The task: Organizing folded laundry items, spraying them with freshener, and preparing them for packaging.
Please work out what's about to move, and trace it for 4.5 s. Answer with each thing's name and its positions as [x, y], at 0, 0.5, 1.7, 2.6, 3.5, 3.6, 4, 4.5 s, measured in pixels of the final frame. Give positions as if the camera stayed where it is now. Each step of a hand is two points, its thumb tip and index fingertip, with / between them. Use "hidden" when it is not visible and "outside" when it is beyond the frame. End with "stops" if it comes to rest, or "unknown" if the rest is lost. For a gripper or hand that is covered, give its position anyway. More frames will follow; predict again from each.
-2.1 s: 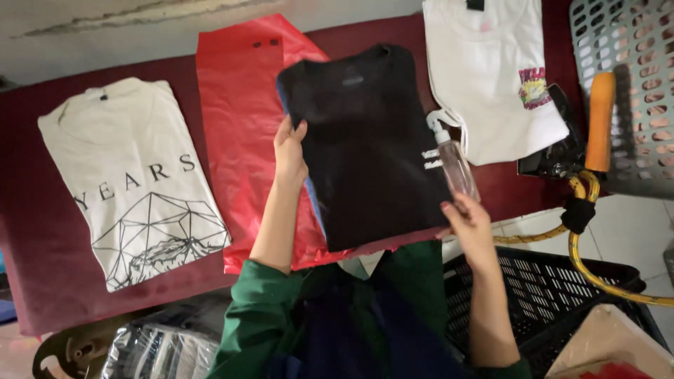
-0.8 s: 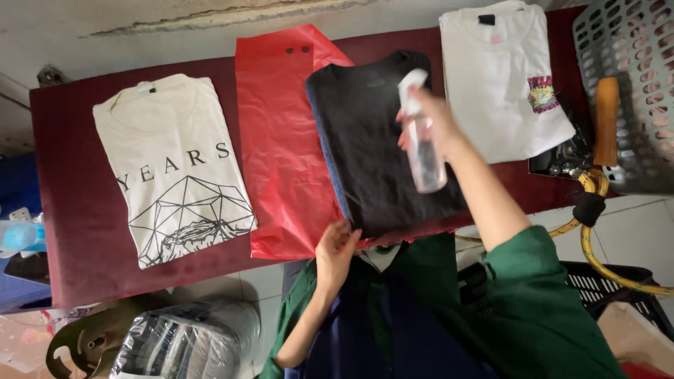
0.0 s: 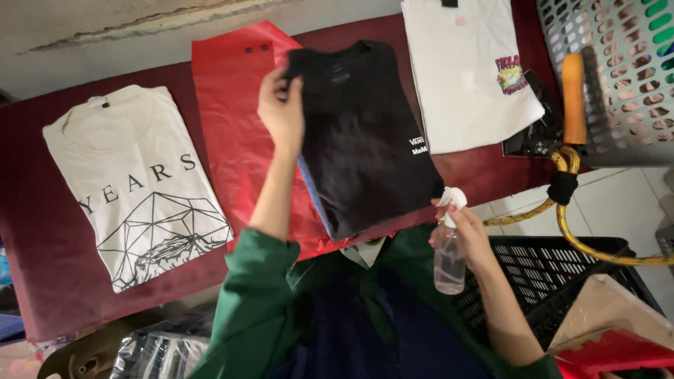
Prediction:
clear spray bottle: [450, 247] [420, 180] [404, 261] [459, 207] [445, 145] [447, 121] [423, 130] [423, 130]
folded black Vans T-shirt: [360, 137] [370, 152] [359, 131] [359, 131] [329, 102] [328, 114] [281, 155] [281, 155]
left hand: [299, 82]/[286, 77] [394, 203]/[410, 190] [318, 148]/[309, 126] [392, 192]/[393, 170] [360, 149]/[363, 132] [388, 185]/[393, 153] [374, 227]/[361, 191] [134, 263]/[93, 277]
right hand: [454, 205]/[434, 206] [399, 138]/[391, 155] [379, 238]/[381, 233] [510, 173]/[473, 157] [450, 95]/[440, 102] [445, 87]/[455, 85] [375, 170]/[391, 136] [388, 214]/[389, 194]

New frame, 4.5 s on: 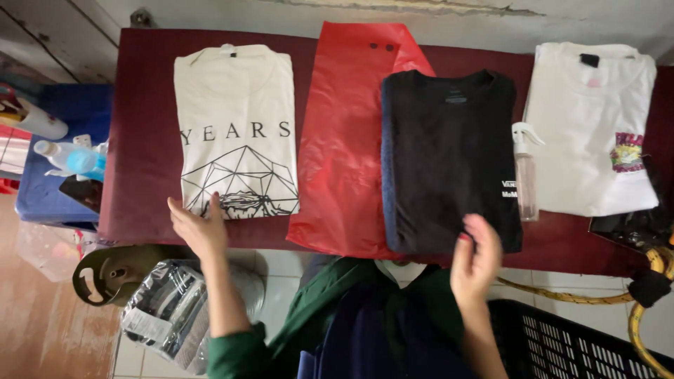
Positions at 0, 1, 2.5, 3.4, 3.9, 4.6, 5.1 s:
clear spray bottle: [526, 177] [526, 177] [526, 177] [526, 177] [527, 168] [519, 137] [479, 220]
folded cream YEARS T-shirt: [237, 134] [344, 227] [444, 152] [450, 133] stops
left hand: [212, 197]/[176, 196] [259, 211]/[284, 189] [404, 203]/[376, 175] [452, 161]/[445, 126] [419, 210]/[413, 178] [415, 214]/[409, 182] [415, 213]/[408, 181]
right hand: [460, 236]/[470, 218] [464, 186]/[444, 184] [481, 227]/[478, 231] [495, 142]/[517, 118] [515, 142]/[545, 135] [519, 81]/[491, 106] [435, 183]/[450, 202]

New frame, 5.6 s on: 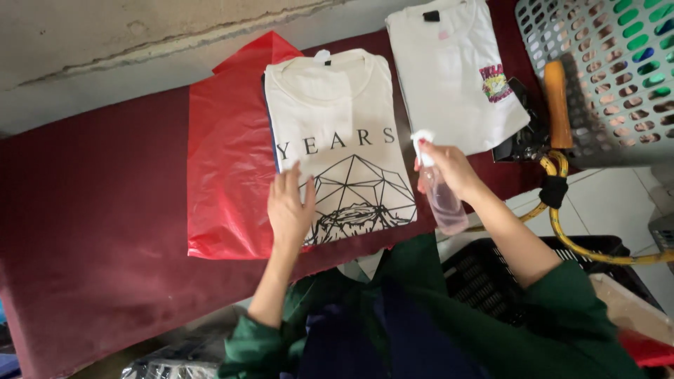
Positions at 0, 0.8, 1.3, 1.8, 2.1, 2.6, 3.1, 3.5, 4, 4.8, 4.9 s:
clear spray bottle: [439, 189] [435, 165] [418, 155] [389, 161] [390, 135] [423, 168] [399, 256] [435, 254] [433, 221] [371, 112] [360, 146]
folded cream YEARS T-shirt: [339, 145] [340, 140] [342, 144] [337, 152] [337, 154] [337, 150] [335, 141] [329, 148] [325, 145] [322, 154] [320, 138]
left hand: [310, 179]/[297, 161] [288, 88]/[283, 76] [300, 119]/[307, 102] [341, 198]/[356, 184] [341, 199]/[357, 183] [329, 142]/[325, 130] [312, 113]/[287, 85] [411, 149]/[380, 115] [358, 141]/[350, 114] [411, 215]/[407, 190] [410, 239]/[414, 223]
right hand: [424, 143]/[415, 165] [434, 118]/[413, 131] [420, 103]/[396, 117] [364, 112]/[358, 125] [372, 85]/[365, 105] [422, 121]/[405, 139] [372, 237]/[376, 227] [440, 212]/[424, 224] [430, 179]/[413, 188] [341, 67]/[343, 95] [314, 110]/[324, 131]

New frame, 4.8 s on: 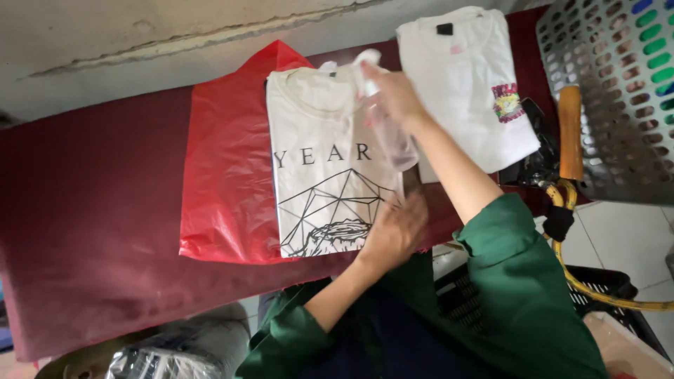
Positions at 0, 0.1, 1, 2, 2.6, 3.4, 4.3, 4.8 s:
clear spray bottle: [388, 121] [373, 155] [415, 153] stops
folded cream YEARS T-shirt: [335, 160] [334, 144] [334, 144] [334, 144] [334, 144] [334, 144] hidden hidden
folded white T-shirt with colorful logo: [467, 91] [467, 91] [467, 91] [468, 73] [438, 126] [360, 123] [350, 123] [344, 121]
left hand: [421, 228]/[418, 202] [417, 252]/[422, 236] [443, 233]/[457, 212] [463, 128]/[466, 130] [387, 214]/[391, 203] [304, 195]/[303, 179] [298, 187]/[296, 181] [341, 152]/[314, 126]
right hand: [362, 73]/[361, 100] [331, 115]/[338, 136] [421, 136]/[419, 127] [477, 185]/[463, 175] [477, 98]/[457, 90] [412, 79]/[389, 77] [413, 147]/[423, 133] [385, 139]/[392, 110]

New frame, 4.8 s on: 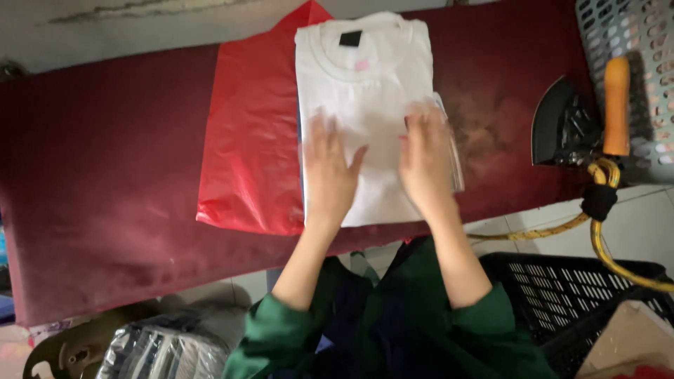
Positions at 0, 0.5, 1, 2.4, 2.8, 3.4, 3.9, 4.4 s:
clear spray bottle: [451, 149] [451, 149] hidden [419, 141] [439, 136] [413, 221] [474, 229] [460, 124]
left hand: [359, 152]/[331, 122] [383, 143]/[356, 99] [392, 146]/[360, 97] [426, 210]/[438, 186] [341, 208]/[313, 183] [309, 206]/[302, 194] [310, 204]/[302, 190] [300, 134]/[292, 122]
right hand: [408, 140]/[418, 108] [382, 47]/[393, 23] [424, 104]/[449, 76] [387, 73]/[385, 104] [427, 68]/[415, 107] [388, 178]/[387, 199] [470, 181]/[454, 191] [482, 65]/[451, 95]

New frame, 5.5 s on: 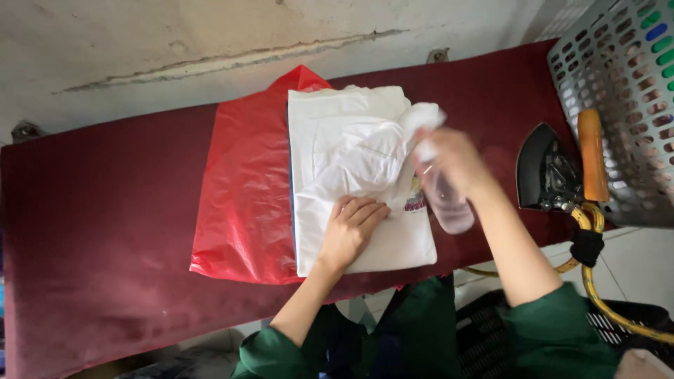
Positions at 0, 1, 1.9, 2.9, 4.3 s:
clear spray bottle: [442, 187] [451, 146] [486, 272] [398, 226] [489, 238]
folded white T-shirt with colorful logo: [360, 181] [361, 177] [370, 176] [343, 127] [370, 186]
left hand: [373, 222]/[385, 207] [331, 102]/[319, 92] [402, 260]/[409, 243] [323, 91]/[324, 106] [330, 252]/[305, 234]
right hand: [441, 128]/[421, 138] [467, 90]/[442, 110] [501, 225]/[473, 228] [356, 217]/[365, 202] [474, 193]/[469, 213]

